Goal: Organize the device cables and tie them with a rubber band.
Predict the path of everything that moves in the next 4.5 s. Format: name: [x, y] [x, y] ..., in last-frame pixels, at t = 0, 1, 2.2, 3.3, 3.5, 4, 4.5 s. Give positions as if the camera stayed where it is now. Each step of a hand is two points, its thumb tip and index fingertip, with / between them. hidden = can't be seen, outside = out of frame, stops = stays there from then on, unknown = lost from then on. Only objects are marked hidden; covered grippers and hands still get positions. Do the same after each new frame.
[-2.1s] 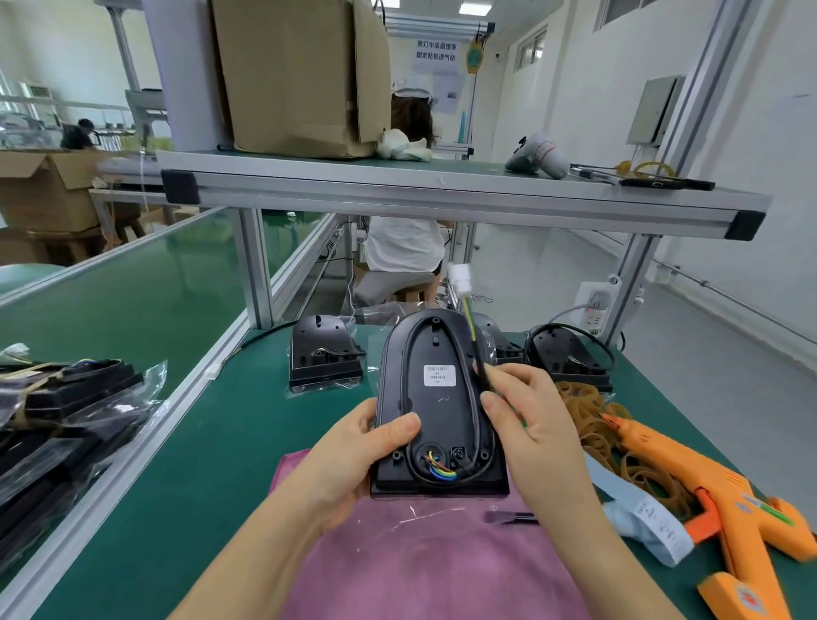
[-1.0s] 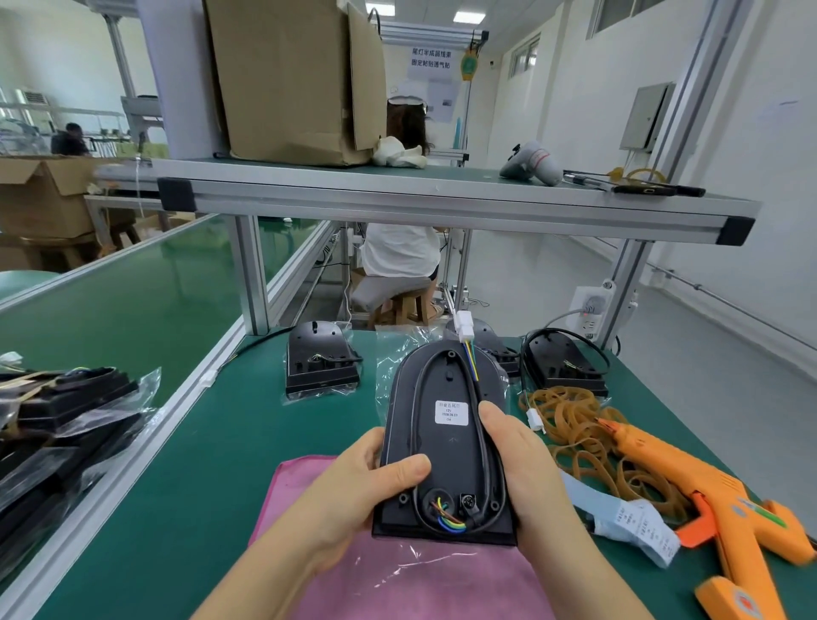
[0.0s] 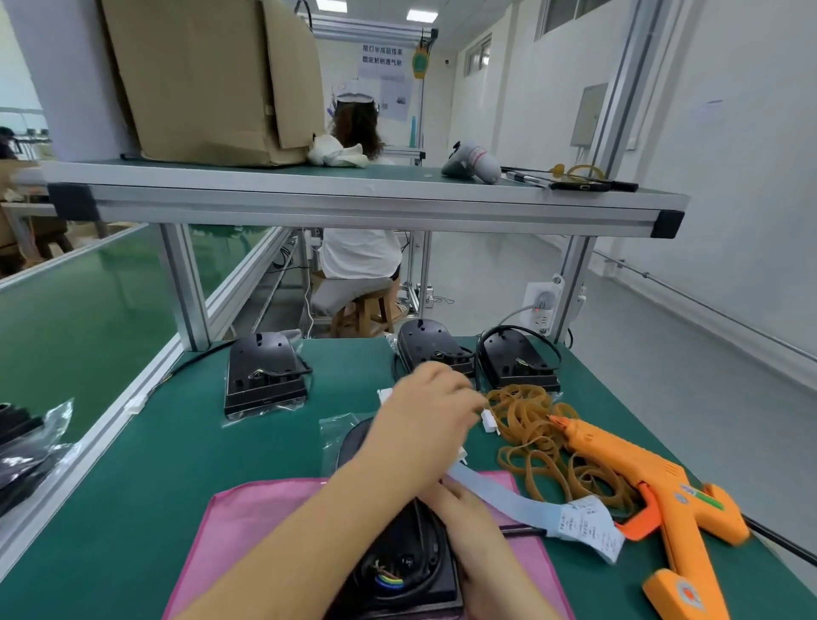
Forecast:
black device with cable and white connector: [406, 527] [415, 528] [368, 541] [380, 533] [372, 537] [408, 487] [401, 504]
tan rubber band: hidden [536, 366] [368, 412] [354, 416] [354, 413] [392, 417] [412, 428]
left hand: [473, 408]/[486, 395] [536, 380]/[524, 379] [360, 403]/[349, 403] [316, 437]/[303, 439] [311, 391]/[305, 402] [339, 464]/[335, 472] [389, 455]/[374, 455]
right hand: [396, 486]/[393, 495] [550, 435]/[543, 416] [383, 529]/[362, 489] [400, 534]/[390, 496] [385, 524]/[384, 493] [433, 466]/[422, 451] [407, 477]/[417, 456]

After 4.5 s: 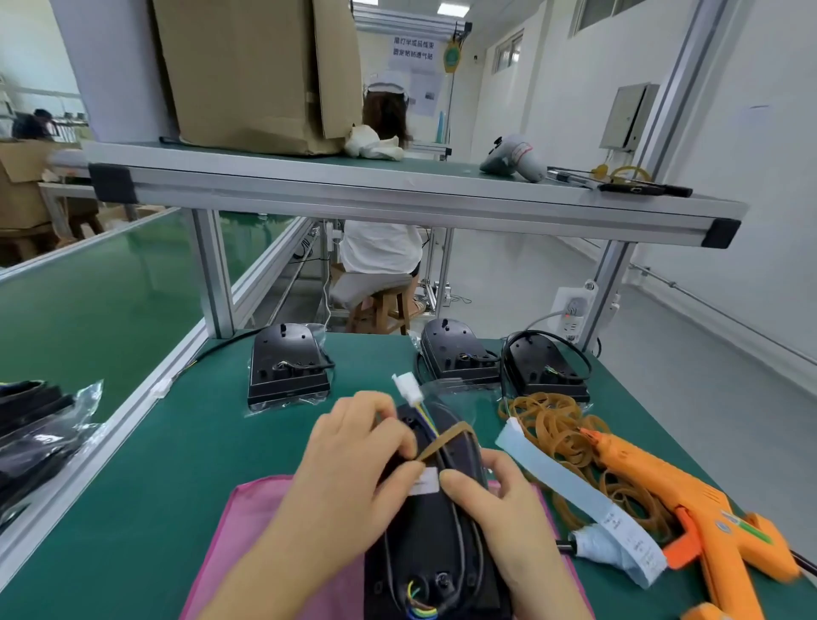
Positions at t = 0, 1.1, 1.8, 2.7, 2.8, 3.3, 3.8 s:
black device with cable and white connector: [430, 514] [419, 507] [417, 504] [410, 503] [415, 510] [411, 510] [403, 491]
tan rubber band: [447, 436] [436, 477] [427, 483] [425, 484] [430, 497] [430, 495] [424, 467]
left hand: [422, 463]/[405, 461] [414, 470]/[399, 458] [401, 466]/[408, 468] [403, 461]/[396, 462] [410, 466]/[396, 467] [418, 475]/[395, 470] [404, 440]/[385, 451]
right hand: [438, 486]/[447, 463] [429, 484]/[457, 441] [450, 467]/[470, 449] [456, 453]/[467, 432] [457, 438]/[468, 437] [438, 413]/[454, 433] [458, 410]/[499, 383]

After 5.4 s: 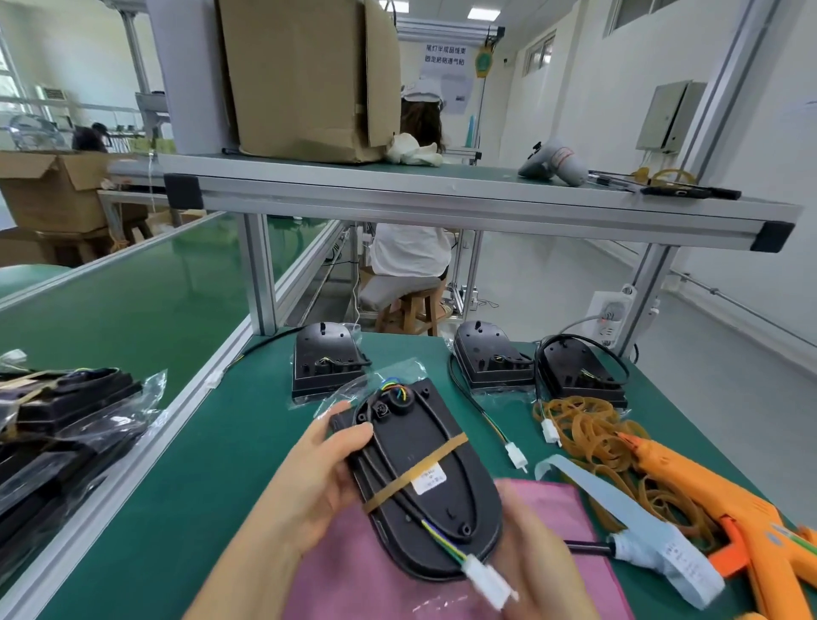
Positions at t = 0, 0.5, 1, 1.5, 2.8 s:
black device with cable and white connector: [419, 476] [436, 498] [429, 498] [400, 512] [399, 511]
tan rubber band: [416, 472] [434, 496] [428, 497] [386, 521] [384, 523]
left hand: [374, 440]/[371, 406] [406, 431]/[393, 397] [401, 366]/[390, 355] [586, 416]/[564, 426] [623, 403]/[619, 397]
right hand: [592, 453]/[578, 451] [463, 468]/[436, 468] [455, 472]/[437, 473] [622, 446]/[617, 435] [617, 447]/[606, 449]

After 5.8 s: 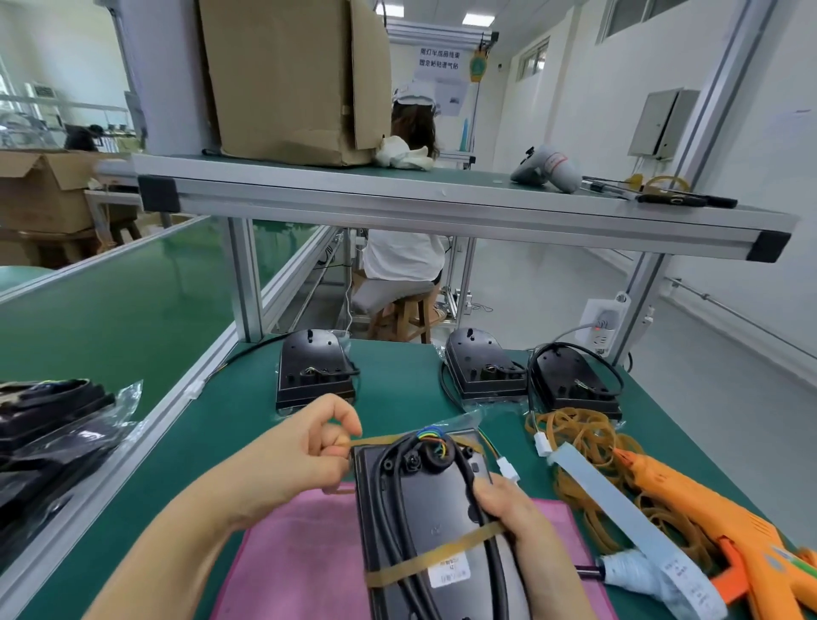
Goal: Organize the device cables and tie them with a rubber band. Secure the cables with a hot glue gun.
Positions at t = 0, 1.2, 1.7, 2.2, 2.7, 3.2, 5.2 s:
black device with cable and white connector: [434, 543] [448, 527] [430, 515] [429, 532] [431, 541] [435, 527] hidden
tan rubber band: [434, 555] [444, 532] [422, 522] [421, 536] [430, 546] [437, 538] hidden
tan rubber band: [396, 438] [441, 463] [424, 454] [426, 470] [433, 484] [441, 474] hidden
left hand: [337, 470]/[354, 440] [385, 472]/[384, 484] unknown
right hand: [472, 503]/[468, 502] [482, 486]/[469, 470] [446, 481]/[468, 445] [449, 505]/[485, 468] [462, 529]/[498, 512] [465, 527]/[448, 496] unknown

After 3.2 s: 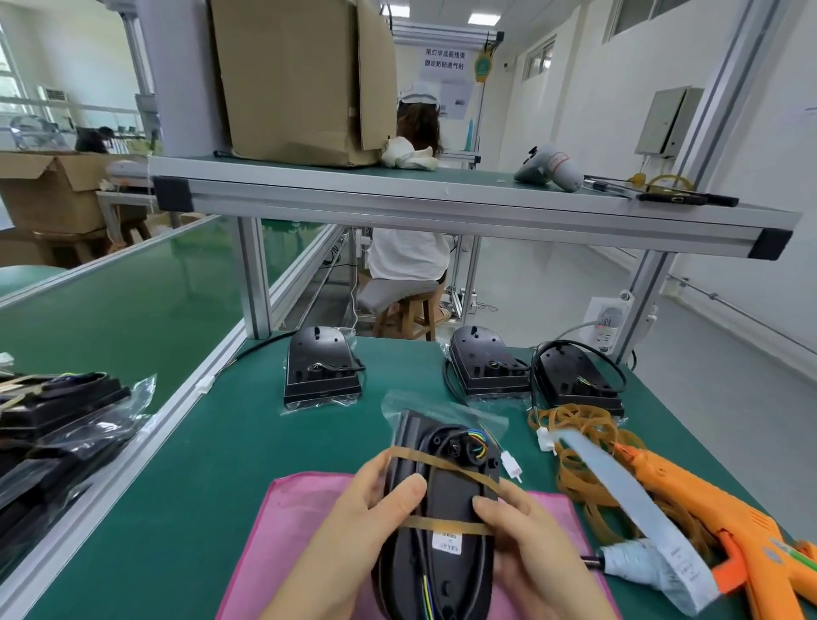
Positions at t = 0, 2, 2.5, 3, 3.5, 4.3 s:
black device with cable and white connector: [438, 515] hidden [443, 529] [424, 500] stops
tan rubber band: [440, 525] hidden [449, 518] [429, 488] stops
tan rubber band: [444, 464] hidden [441, 474] [421, 444] stops
orange hot glue gun: [743, 528] hidden [786, 490] [624, 455] [617, 465] [612, 473]

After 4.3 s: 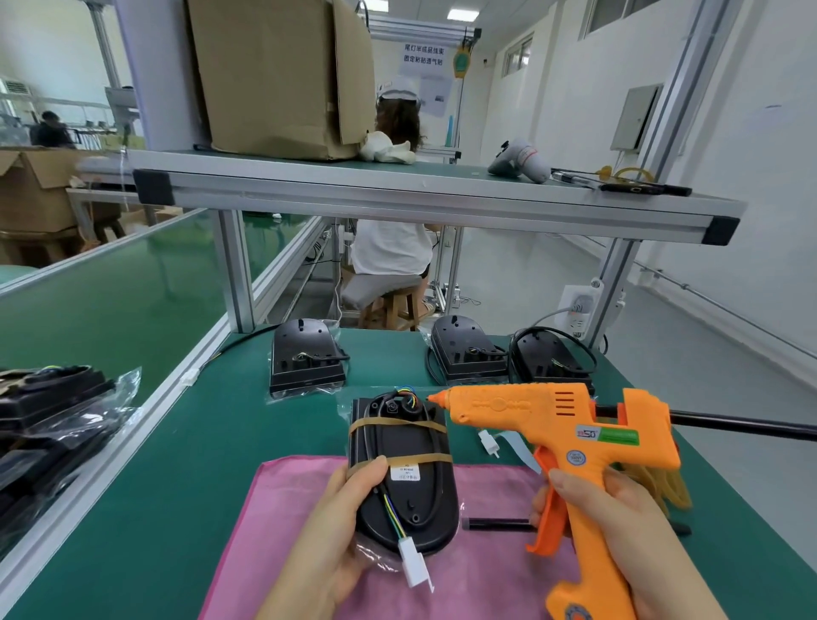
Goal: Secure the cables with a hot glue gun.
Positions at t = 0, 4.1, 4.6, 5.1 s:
black device with cable and white connector: [402, 470] [369, 464] [332, 483] [264, 424]
tan rubber band: [407, 460] [375, 454] [337, 490] [267, 415]
tan rubber band: [398, 421] [372, 417] [366, 453] [306, 412]
left hand: [391, 471]/[391, 461] [352, 462]/[361, 469] [295, 465]/[313, 476] [131, 429]/[222, 434]

